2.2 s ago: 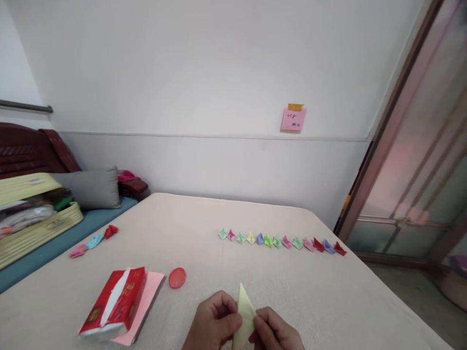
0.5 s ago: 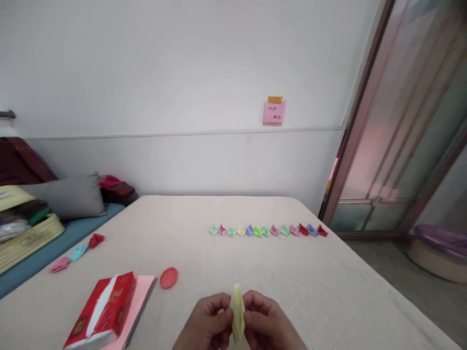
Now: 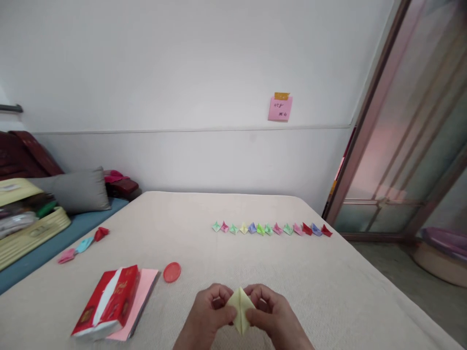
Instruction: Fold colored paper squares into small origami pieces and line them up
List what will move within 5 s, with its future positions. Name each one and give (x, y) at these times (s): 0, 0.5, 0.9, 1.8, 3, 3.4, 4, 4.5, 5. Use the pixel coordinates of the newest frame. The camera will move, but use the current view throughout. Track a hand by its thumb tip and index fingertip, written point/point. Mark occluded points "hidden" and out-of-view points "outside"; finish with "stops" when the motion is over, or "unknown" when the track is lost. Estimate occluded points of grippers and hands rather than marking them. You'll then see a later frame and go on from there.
pale yellow origami paper: (241, 309) (241, 304) (242, 300) (242, 299) (241, 294) (242, 298) stops
left hand: (239, 309)/(233, 307) (236, 306)/(236, 303) (235, 305)/(237, 307) (242, 295)/(247, 315) (246, 304)/(245, 310) (246, 308)/(246, 311) (240, 292)/(247, 317) (238, 293)/(245, 313) (244, 309)/(243, 311)
right hand: (246, 314)/(255, 312) (246, 305)/(251, 307) (248, 306)/(245, 305) (249, 308)/(254, 319) (246, 297)/(256, 297) (253, 290)/(258, 294) (248, 296)/(255, 289) (249, 296)/(255, 290) (246, 302)/(251, 292)

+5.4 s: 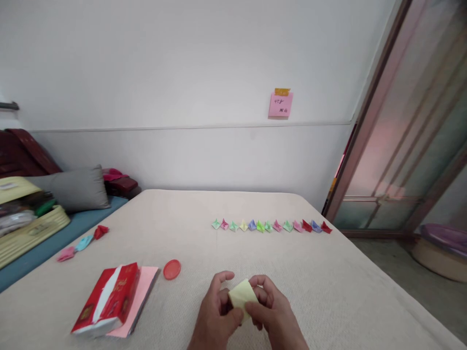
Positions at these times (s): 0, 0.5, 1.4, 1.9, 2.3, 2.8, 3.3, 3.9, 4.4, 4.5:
pale yellow origami paper: (243, 296) (254, 294) (238, 289) (239, 297) (238, 306) (240, 308) (241, 300) (242, 304) stops
left hand: (242, 311)/(233, 279) (234, 309)/(233, 280) (240, 300)/(234, 299) (240, 300)/(234, 307) (237, 302)/(235, 300) (231, 310)/(234, 307) (235, 299)/(232, 307) (244, 301)/(243, 305) (237, 295)/(246, 305) (240, 298)/(245, 308)
right hand: (248, 306)/(250, 289) (257, 299)/(261, 281) (241, 295)/(241, 289) (241, 299)/(237, 298) (239, 300)/(233, 303) (248, 312)/(245, 316) (245, 306)/(252, 303) (245, 299)/(247, 310) (250, 296)/(250, 307) (249, 295)/(249, 308)

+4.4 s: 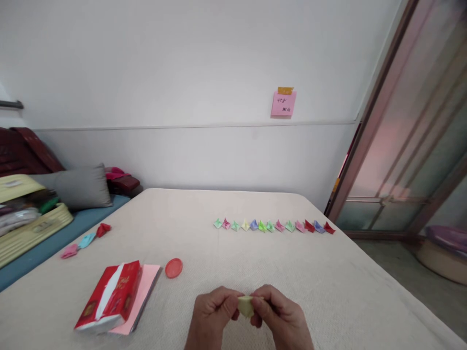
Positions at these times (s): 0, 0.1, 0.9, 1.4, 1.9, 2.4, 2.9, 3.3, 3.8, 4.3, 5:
pale yellow origami paper: (246, 305) (247, 305) (245, 302) (243, 298) (242, 301) (242, 304) (248, 310) (248, 315) (245, 309) (244, 300) (246, 308)
left hand: (240, 294)/(249, 305) (243, 297)/(248, 307) (252, 303)/(247, 317) (245, 301)/(244, 309) (238, 299)/(238, 315) (236, 299)/(238, 316) (240, 295)/(244, 302) (246, 304)/(246, 313) (244, 303)/(237, 312) (244, 306)/(240, 288) (242, 299)/(245, 314)
right hand: (253, 295)/(253, 307) (252, 295)/(252, 308) (248, 299)/(253, 310) (251, 302)/(253, 293) (252, 304)/(253, 310) (248, 307)/(248, 315) (250, 303)/(251, 318) (246, 303)/(249, 318) (245, 310)/(251, 312) (246, 307)/(248, 300) (244, 303)/(247, 317)

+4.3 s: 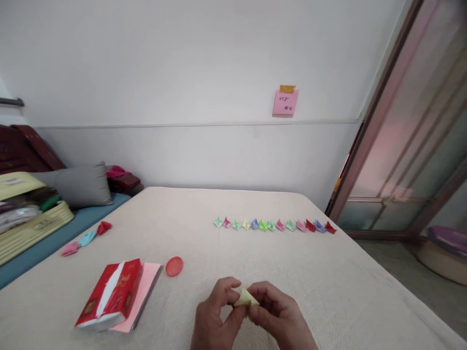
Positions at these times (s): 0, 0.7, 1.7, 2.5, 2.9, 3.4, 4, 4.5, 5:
left hand: (245, 304)/(241, 287) (243, 298)/(246, 313) (241, 297)/(241, 292) (240, 300)/(243, 308) (243, 307)/(240, 303) (247, 302)/(239, 292) (240, 291)/(240, 313) (244, 292)/(242, 311) (245, 310)/(252, 296)
right hand: (247, 306)/(249, 299) (245, 302)/(248, 315) (248, 308)/(249, 293) (252, 308)/(255, 312) (252, 306)/(253, 315) (247, 296)/(252, 315) (244, 297)/(247, 314) (244, 296)/(252, 317) (255, 294)/(266, 314)

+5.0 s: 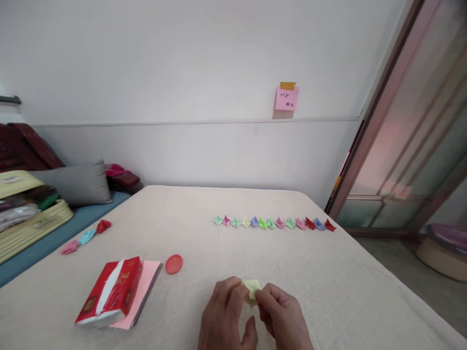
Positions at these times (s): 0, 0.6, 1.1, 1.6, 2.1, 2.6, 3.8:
pale yellow origami paper: (252, 290) (240, 287) (239, 296) (242, 302) (239, 304) (244, 301) (240, 295)
left hand: (245, 307)/(251, 293) (240, 289)/(239, 295) (242, 301)/(235, 297) (244, 298)/(237, 301) (240, 301)/(234, 297) (236, 299)/(239, 300) (240, 296)/(237, 290)
right hand: (255, 291)/(265, 311) (242, 292)/(242, 299) (241, 298)/(241, 300) (244, 300)/(242, 297) (246, 307)/(246, 314) (251, 306)/(250, 316) (250, 310)/(236, 307)

